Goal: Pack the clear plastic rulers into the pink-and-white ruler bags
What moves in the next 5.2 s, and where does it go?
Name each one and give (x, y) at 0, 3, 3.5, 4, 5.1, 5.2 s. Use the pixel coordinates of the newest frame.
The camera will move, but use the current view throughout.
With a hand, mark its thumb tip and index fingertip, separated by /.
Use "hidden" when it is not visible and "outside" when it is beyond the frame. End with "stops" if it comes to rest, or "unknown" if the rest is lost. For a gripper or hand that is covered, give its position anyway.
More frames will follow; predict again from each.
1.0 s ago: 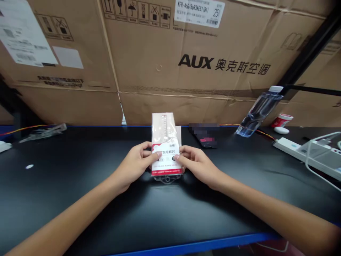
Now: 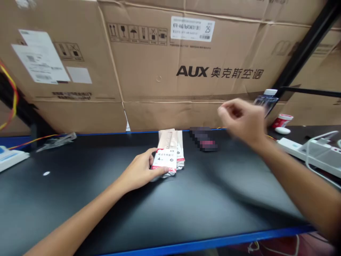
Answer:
clear water bottle: (266, 105) hidden (197, 207) (190, 216) (244, 116) (244, 114)
white bottle cap: (270, 92) (284, 179) hidden hidden hidden hidden

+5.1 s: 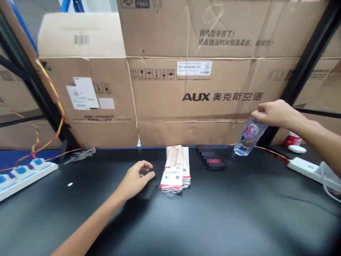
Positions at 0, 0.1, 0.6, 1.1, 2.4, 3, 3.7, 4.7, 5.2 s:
clear plastic ruler: hidden hidden hidden (174, 154) hidden hidden (175, 154) (168, 156) (165, 152)
left hand: (156, 171)/(153, 169) (156, 170)/(153, 169) (159, 177)/(159, 175) (164, 165)/(154, 170) (171, 179)/(177, 165) (174, 164)/(171, 154) (178, 168)/(175, 157) (174, 167)/(173, 147) (170, 163)/(168, 147)
right hand: (250, 113)/(263, 117) (250, 112)/(263, 115) (231, 128)/(238, 133) (193, 194)/(204, 201) (181, 165)/(189, 163) (182, 161)/(187, 160) (184, 161)/(185, 165) (184, 161)/(180, 166) (183, 158)/(182, 149)

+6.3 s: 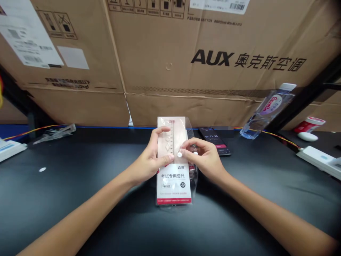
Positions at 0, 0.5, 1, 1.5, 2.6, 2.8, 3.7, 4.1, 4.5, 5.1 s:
pink-and-white ruler bag: (173, 162) (174, 166) (148, 150) (143, 155) (138, 151) stops
pink-and-white ruler bag: hidden hidden (178, 151) (178, 151) (177, 146) (170, 152) (173, 176) (171, 175) (170, 165) (168, 162)
clear plastic ruler: (170, 141) (184, 147) (202, 149) (198, 156) stops
clear plastic ruler: hidden hidden hidden hidden hidden (164, 135) (178, 154) (177, 150) (174, 144) (173, 142)
left hand: (177, 155)/(169, 130) (179, 170)/(175, 133) (151, 151)/(154, 131) (147, 151)/(144, 143) (162, 143)/(162, 146) (161, 129)/(171, 138) (183, 169)/(183, 171) (180, 167)/(181, 166) (176, 159)/(179, 155) (172, 150)/(175, 152)
right hand: (181, 152)/(182, 150) (180, 155)/(187, 151) (200, 140)/(201, 128) (197, 148)/(198, 142) (191, 149)/(188, 147) (188, 154)/(183, 151) (184, 169)/(188, 169) (187, 164)/(198, 167) (186, 156)/(193, 162) (181, 154)/(180, 150)

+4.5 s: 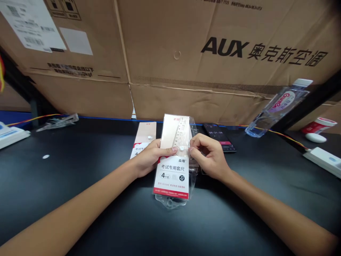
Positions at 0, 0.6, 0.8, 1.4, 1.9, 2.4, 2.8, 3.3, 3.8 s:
pink-and-white ruler bag: (174, 158) (172, 155) (172, 156) (173, 156) (170, 154) (168, 151) (145, 141) (143, 145) (139, 142)
pink-and-white ruler bag with brown stripe: hidden hidden hidden hidden (191, 152) (191, 152) (191, 152) (184, 146) (180, 148)
clear plastic ruler: (179, 137) (178, 134) (179, 135) (193, 143) (203, 149) (201, 150) (201, 150) (201, 150) hidden
clear plastic ruler: hidden hidden hidden hidden hidden hidden (180, 135) (180, 135) (176, 127)
left hand: (181, 152)/(183, 148) (176, 143)/(180, 146) (176, 141)/(181, 147) (178, 143)/(180, 148) (174, 140)/(176, 143) (172, 136)/(175, 138) (149, 131)/(146, 127) (147, 135)/(144, 119) (175, 135)/(177, 138)
right hand: (191, 149)/(198, 156) (186, 147)/(185, 144) (185, 147)/(184, 143) (193, 144)/(197, 138) (202, 142)/(203, 134) (200, 141)/(199, 144) (190, 149)/(186, 146) (194, 148)/(192, 148) (197, 147)/(194, 149)

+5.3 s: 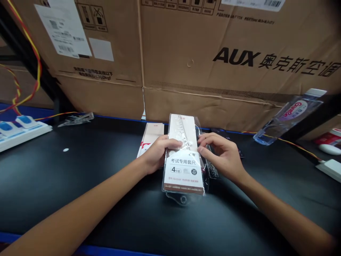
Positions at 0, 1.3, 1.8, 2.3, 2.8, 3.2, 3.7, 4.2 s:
pink-and-white ruler bag with brown stripe: (184, 156) (185, 154) (169, 135) (167, 139) (153, 140) (155, 142) (153, 136) (153, 136)
pink-and-white ruler bag: hidden hidden (190, 150) (190, 150) (190, 150) (190, 147) (192, 148) (190, 126)
clear plastic ruler: (183, 135) (193, 137) (210, 153) (210, 154) (214, 166) stops
left hand: (185, 146)/(187, 143) (188, 149)/(188, 148) (171, 131)/(170, 130) (171, 135)/(171, 133) (157, 135)/(152, 134) (158, 130)/(157, 126) (184, 141)/(175, 153) (186, 134)/(184, 133)
right hand: (200, 149)/(202, 151) (199, 148)/(203, 145) (209, 146)/(212, 136) (209, 147)/(211, 144) (198, 154)/(197, 151) (205, 146)/(202, 145) (208, 146)/(208, 144) (224, 144)/(223, 142)

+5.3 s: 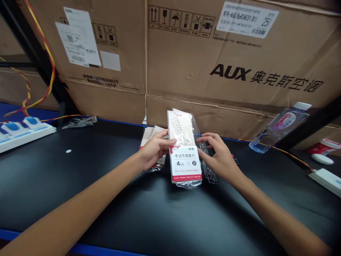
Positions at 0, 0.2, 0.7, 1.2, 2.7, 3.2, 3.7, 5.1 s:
clear plastic ruler: (178, 132) (180, 131) (181, 134) (184, 134) (208, 158) (209, 157) (205, 157) (208, 163)
left hand: (180, 142)/(181, 134) (179, 140)/(179, 136) (179, 142)/(178, 139) (181, 146)/(181, 142) (176, 137)/(171, 135) (174, 138)/(171, 137) (176, 140)/(172, 137) (179, 144)/(178, 142)
right hand: (197, 149)/(197, 143) (196, 151)/(193, 147) (196, 149)/(194, 147) (195, 151)/(196, 149) (206, 154)/(209, 150) (207, 154)/(210, 150) (201, 154)/(202, 150) (202, 147)/(200, 140)

